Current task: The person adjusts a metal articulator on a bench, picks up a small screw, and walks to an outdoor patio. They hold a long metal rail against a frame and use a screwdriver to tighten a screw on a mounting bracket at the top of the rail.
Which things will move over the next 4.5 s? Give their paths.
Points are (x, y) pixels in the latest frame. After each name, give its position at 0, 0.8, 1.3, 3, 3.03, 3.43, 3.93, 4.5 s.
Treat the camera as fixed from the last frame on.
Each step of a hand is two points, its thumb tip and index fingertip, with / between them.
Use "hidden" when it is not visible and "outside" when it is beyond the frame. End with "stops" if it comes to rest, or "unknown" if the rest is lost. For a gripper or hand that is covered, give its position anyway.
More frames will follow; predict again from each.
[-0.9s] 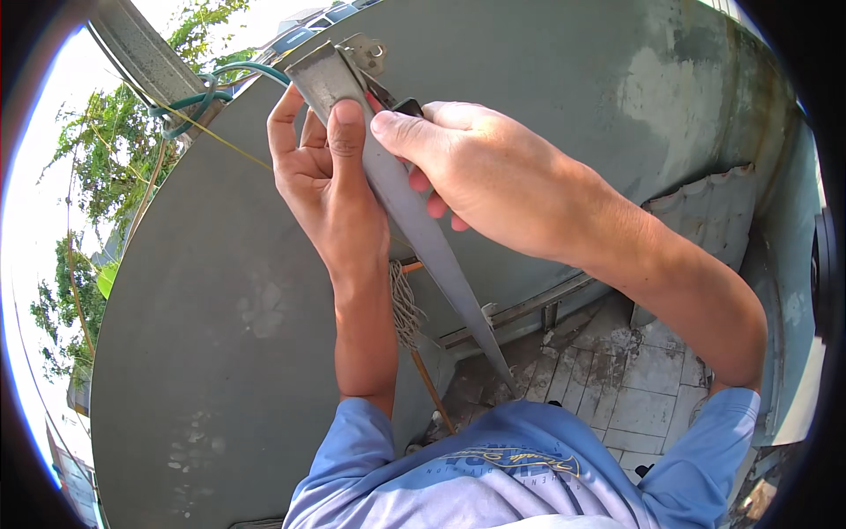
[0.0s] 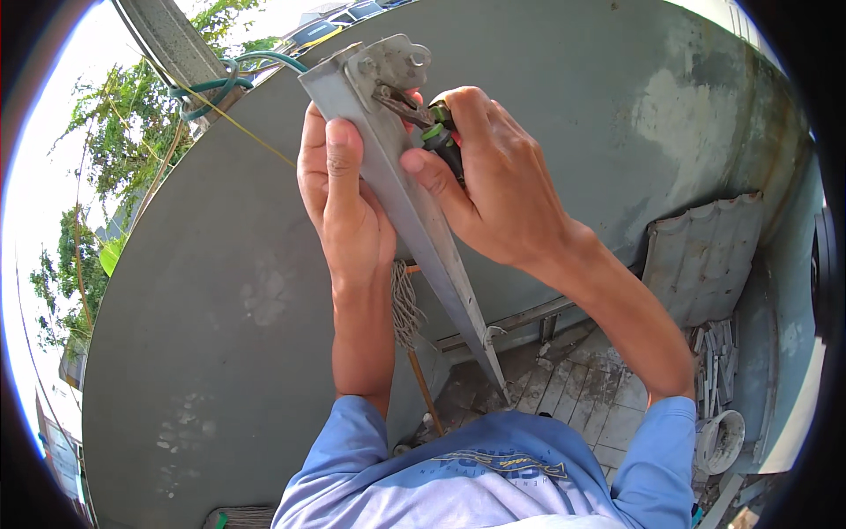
long gray metal rail with bracket: (427, 238) (391, 233) (389, 240) (433, 232) (434, 232) (421, 236) (432, 243) (434, 249)
green and black pliers: (434, 124) (412, 145) (411, 142) (408, 107) (409, 106) (422, 127) (438, 118) (435, 137)
left hand: (333, 114)/(364, 82) (270, 77)/(347, 71) (274, 75)/(348, 73) (321, 66)/(351, 73) (320, 66)/(350, 74) (300, 71)/(338, 83) (274, 87)/(345, 72) unknown
right hand: (410, 163)/(448, 124) (378, 165)/(427, 142) (370, 156)/(420, 145) (429, 145)/(445, 164) (427, 139)/(446, 167) (410, 133)/(436, 182) (409, 150)/(452, 113) (401, 163)/(440, 142)

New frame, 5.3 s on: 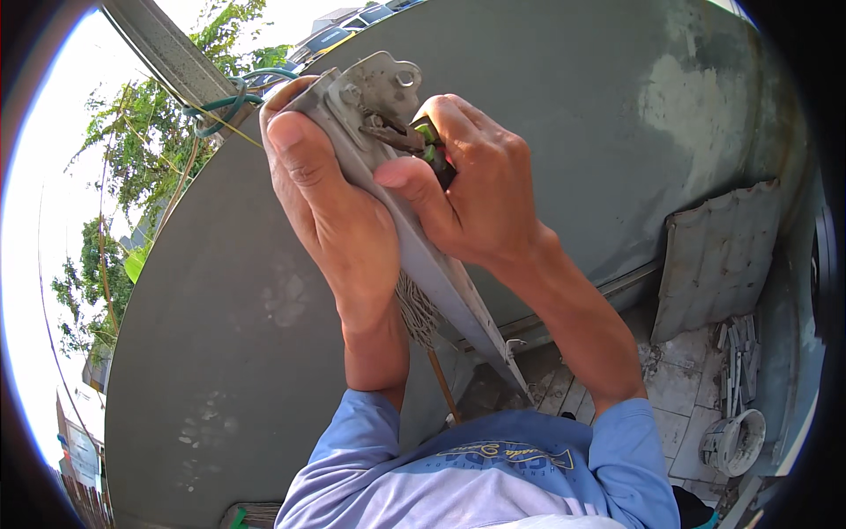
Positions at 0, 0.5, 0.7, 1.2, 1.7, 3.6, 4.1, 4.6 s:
long gray metal rail with bracket: (423, 257) (433, 249) (437, 253) (449, 248) (454, 255) (478, 136) (447, 234) (428, 293)
green and black pliers: (422, 140) (437, 123) (446, 129) (455, 122) (451, 130) (582, 143) (580, 208) (527, 350)
left hand: (256, 126)/(331, 95) (274, 108)/(354, 82) (274, 113)/(357, 80) (311, 82)/(367, 70) (321, 75)/(369, 70) (519, 113)/(411, 76) unknown
right hand: (357, 185)/(429, 135) (372, 167)/(441, 113) (374, 172)/(448, 115) (387, 139)/(454, 131) (394, 118)/(451, 145) (585, 109)/(536, 118) (598, 178)/(548, 172) (528, 343)/(512, 352)

